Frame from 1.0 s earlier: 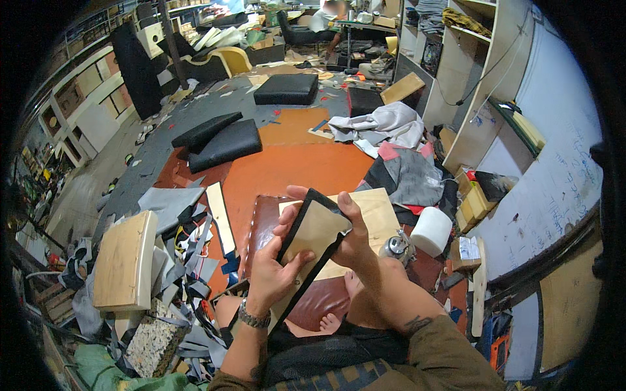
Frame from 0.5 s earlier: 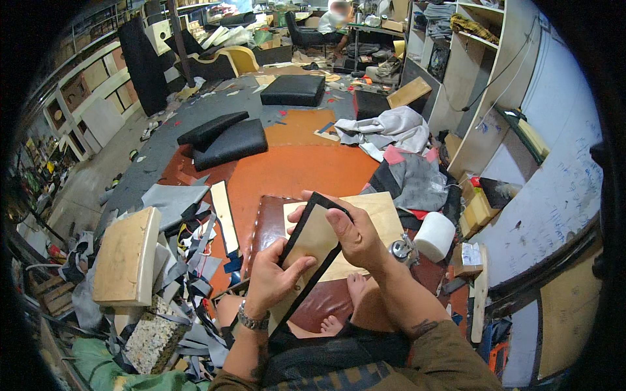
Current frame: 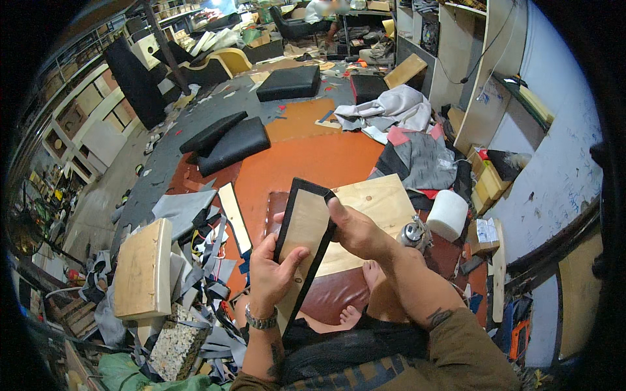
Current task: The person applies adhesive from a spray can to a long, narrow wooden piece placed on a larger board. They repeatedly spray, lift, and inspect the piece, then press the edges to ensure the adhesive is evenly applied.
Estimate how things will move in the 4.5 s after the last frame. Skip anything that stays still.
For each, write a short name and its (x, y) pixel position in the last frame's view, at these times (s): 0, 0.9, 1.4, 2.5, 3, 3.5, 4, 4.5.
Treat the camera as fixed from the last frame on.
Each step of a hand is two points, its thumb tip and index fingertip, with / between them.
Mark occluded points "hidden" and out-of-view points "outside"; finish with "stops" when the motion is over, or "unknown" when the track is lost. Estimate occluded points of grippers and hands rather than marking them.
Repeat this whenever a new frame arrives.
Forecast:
long narrow wooden panel wrapped in black fabric: (296, 256) (292, 256) (301, 254) (295, 254) (292, 257) (307, 257) (298, 258) (261, 235)
left hand: (305, 246)/(298, 240) (300, 245)/(292, 242) (311, 249)/(300, 246) (300, 247)/(292, 244) (301, 248)/(292, 245) (317, 251)/(306, 252) (303, 249)/(293, 242) (258, 256)/(276, 247)
right hand: (324, 205)/(289, 210) (309, 226)/(305, 235) (330, 193)/(317, 223) (310, 232)/(308, 231) (318, 215)/(310, 231) (331, 195)/(323, 214) (331, 209)/(320, 218) (304, 294)/(277, 287)

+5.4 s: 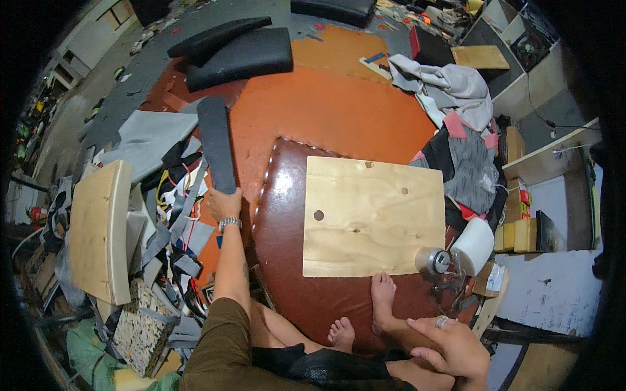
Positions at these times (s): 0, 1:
long narrow wooden panel wrapped in black fabric: (217, 145) (306, 170)
left hand: (239, 189)/(215, 190) (326, 343)/(310, 305)
right hand: (413, 355)/(413, 321) (419, 379)/(473, 246)

